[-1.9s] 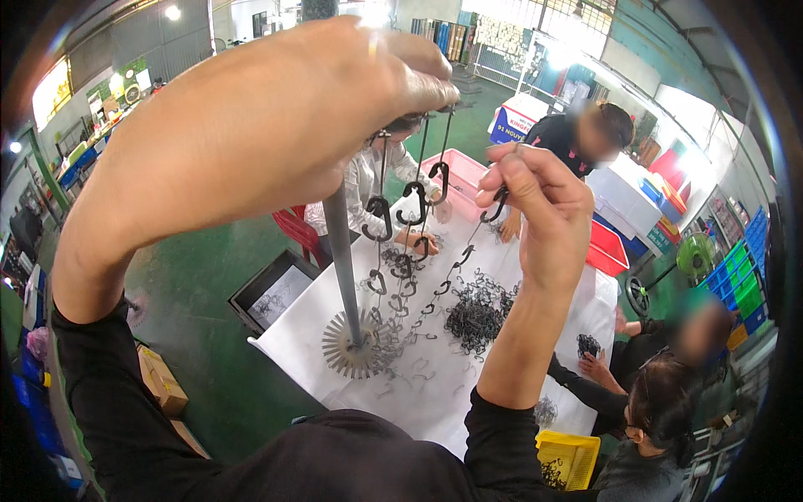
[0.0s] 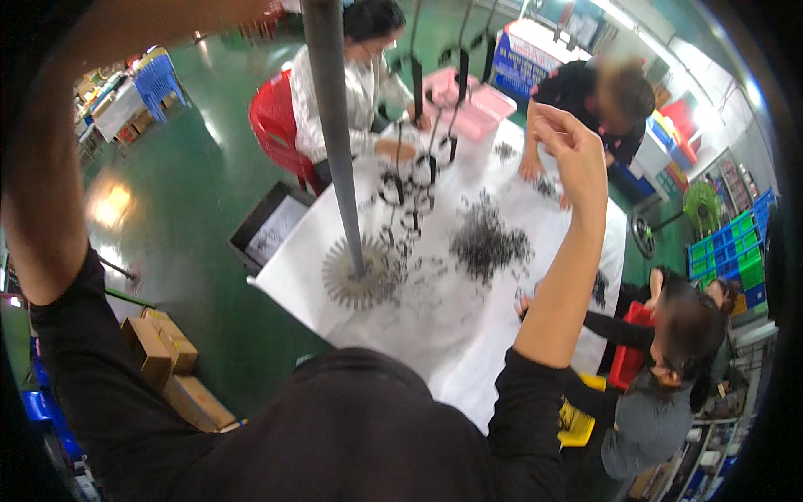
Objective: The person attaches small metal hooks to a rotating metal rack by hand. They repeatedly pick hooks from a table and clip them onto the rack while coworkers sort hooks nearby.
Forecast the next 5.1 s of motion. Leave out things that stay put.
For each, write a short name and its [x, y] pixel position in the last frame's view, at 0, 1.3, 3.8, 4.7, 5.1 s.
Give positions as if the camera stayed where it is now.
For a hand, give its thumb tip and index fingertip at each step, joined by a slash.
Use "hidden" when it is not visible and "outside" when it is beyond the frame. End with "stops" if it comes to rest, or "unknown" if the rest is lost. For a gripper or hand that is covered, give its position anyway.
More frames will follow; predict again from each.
gray metal rack with spoked discs: [334, 138] [345, 148] hidden [306, 146] [163, 170]
right hand: [544, 129]/[543, 111] [513, 10]/[498, 0] [411, 288]/[402, 271] [191, 97]/[203, 102] [91, 183]/[96, 185]

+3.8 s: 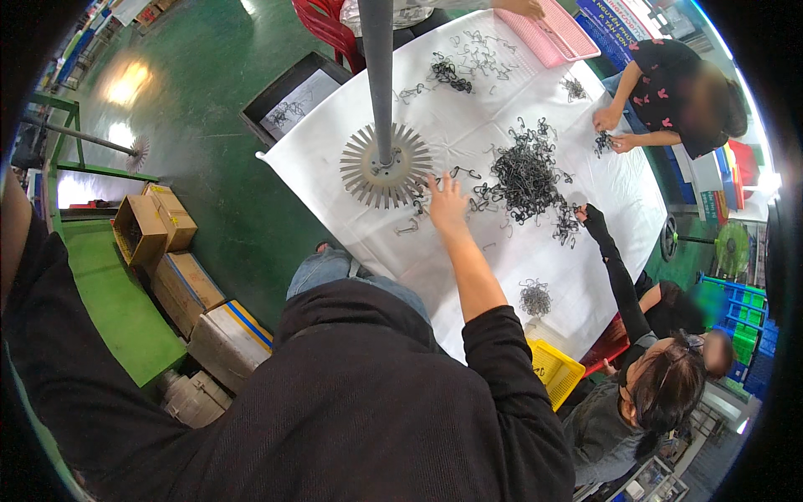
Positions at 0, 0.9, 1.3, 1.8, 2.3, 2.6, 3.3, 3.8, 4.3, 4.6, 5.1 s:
gray metal rack with spoked discs: hidden [124, 83] [98, 71] [75, 127] [76, 146] [76, 169] [93, 163] [114, 151] stops
gray square pad: hidden hidden hidden hidden hidden hidden [368, 146] [393, 157] [373, 147] stops
right hand: [436, 200]/[432, 178] outside [78, 84]/[84, 84] [87, 142]/[93, 139] [88, 166]/[92, 153] [139, 135]/[144, 125] [243, 133]/[252, 130] [378, 246]/[388, 231] [469, 186]/[475, 170] [530, 222]/[540, 222] [540, 288]/[551, 297]

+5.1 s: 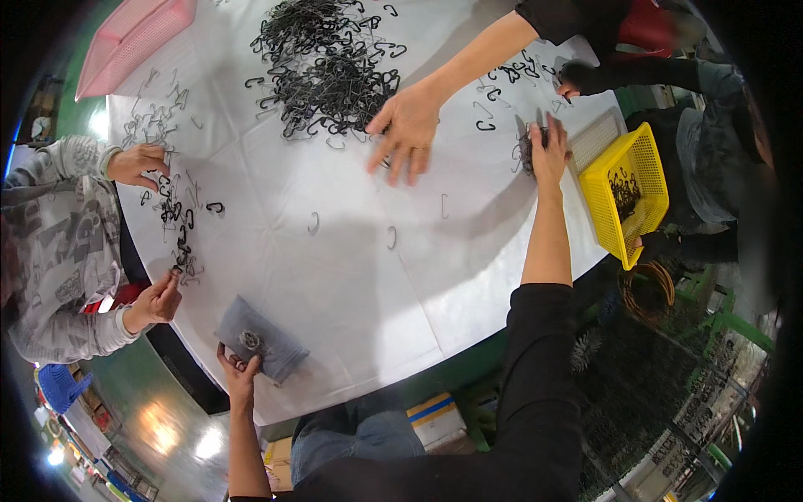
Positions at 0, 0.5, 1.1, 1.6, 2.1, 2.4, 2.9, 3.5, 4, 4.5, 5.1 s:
gray metal rack loaded with hooks: hidden hidden hidden hidden hidden hidden hidden hidden hidden outside [600, 471]
gray square pad: [261, 341] [259, 360] [240, 408] [242, 442] [243, 449] [254, 442] [258, 434] [273, 430] [272, 309] [276, 273] [257, 274]
small pile of thin wire hooks: [531, 151] [389, 219] [288, 308] [236, 325] [211, 348] stops
left hand: [257, 357]/[223, 340] [261, 370]/[250, 358] [253, 412]/[241, 399] [254, 446]/[242, 427] [255, 454]/[244, 436] [264, 449]/[251, 430] [264, 441]/[251, 416] [278, 431]/[266, 410] [275, 314]/[262, 299] [273, 280]/[270, 274] [261, 309]/[262, 301]
right hand: [527, 128]/[544, 117] [367, 222]/[371, 195] [301, 285]/[299, 256] [217, 356]/[206, 338] [211, 338]/[193, 326] [212, 251]/[199, 242] [437, 220]/[466, 202] [208, 375]/[189, 361] outside outside [660, 483]/[658, 477]

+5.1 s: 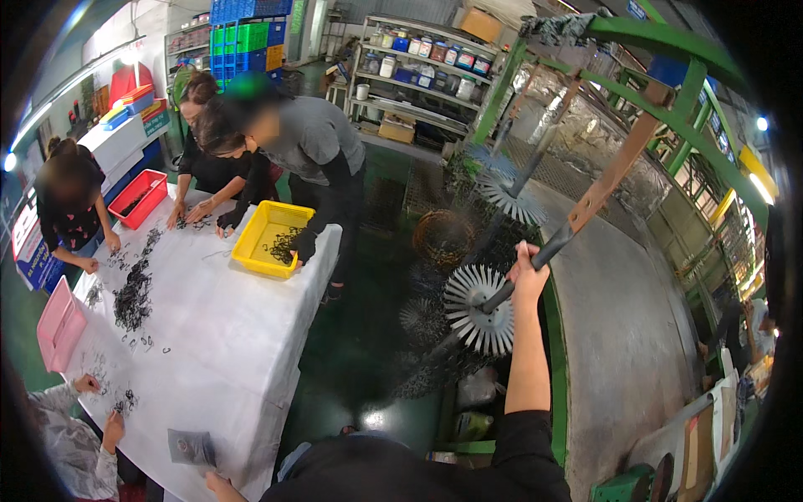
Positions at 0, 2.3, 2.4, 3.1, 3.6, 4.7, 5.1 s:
gray metal rack loaded with hooks: [454, 331] hidden [85, 410] [87, 412] [62, 394] [68, 412] [63, 406]
chain of black hooks: hidden hidden hidden hidden [55, 330] [54, 347] [58, 339]

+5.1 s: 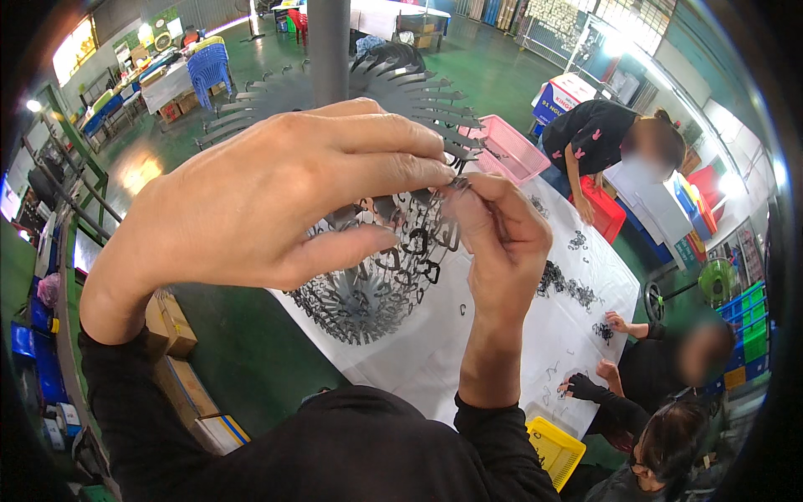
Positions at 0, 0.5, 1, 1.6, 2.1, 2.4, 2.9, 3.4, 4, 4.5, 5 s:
gray metal rack loaded with hooks: [351, 220] [388, 243] [328, 218] [324, 218] [332, 224] [337, 231] [351, 241] [353, 233] [329, 232] [350, 252] [315, 208]
chain of black hooks: [433, 264] [474, 287] [549, 254] hidden hidden hidden hidden hidden hidden hidden hidden
bunch of black hook chains: hidden hidden hidden hidden [430, 268] [416, 276] [447, 281] [431, 270] [443, 301] [538, 257] hidden
left hand: [369, 241]/[440, 175] [374, 212]/[427, 141] [335, 236]/[401, 129] [353, 244]/[416, 157] [372, 237]/[433, 146] [359, 257]/[430, 178] [381, 246]/[455, 177] [380, 259]/[434, 182] [357, 243]/[413, 184] [326, 213]/[385, 138] [334, 228]/[393, 152]
right hand: [456, 196]/[450, 183] [534, 211]/[525, 204] [593, 199]/[596, 186] [411, 175]/[395, 167] [445, 207]/[432, 191] [422, 195]/[411, 176] [504, 204]/[493, 190] [444, 207]/[433, 185] [480, 222]/[474, 212] [601, 193]/[601, 183] [412, 179]/[402, 164]

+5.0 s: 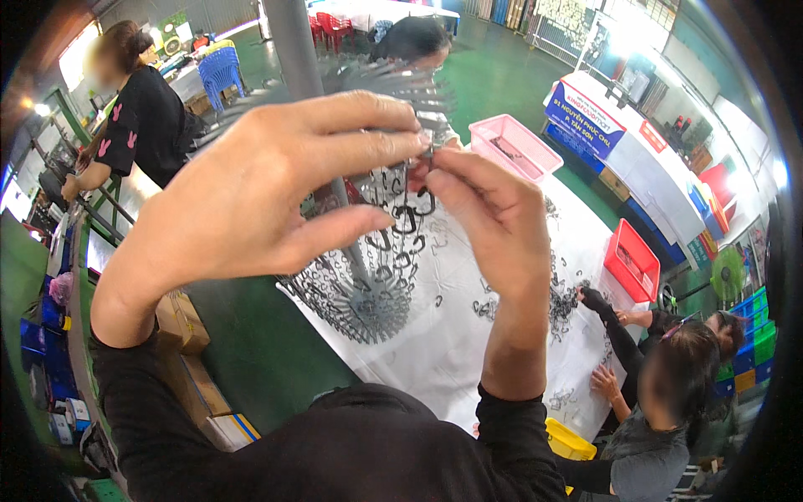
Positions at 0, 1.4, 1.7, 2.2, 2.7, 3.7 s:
gray metal rack loaded with hooks: [339, 198] [375, 206] [371, 218] [370, 216] [368, 223] [378, 202]
bunch of black hook chains: hidden [460, 249] [456, 258] [460, 280] [462, 276] [536, 256]
left hand: [357, 219]/[417, 143] [405, 216]/[468, 127] [404, 239]/[469, 168] [403, 219]/[477, 137] [386, 236]/[453, 171] [396, 239]/[451, 126]
right hand: [434, 172]/[423, 158] [467, 182]/[456, 162] [467, 180]/[458, 164] [480, 214]/[469, 200] [469, 189]/[459, 175] [598, 207]/[595, 185]

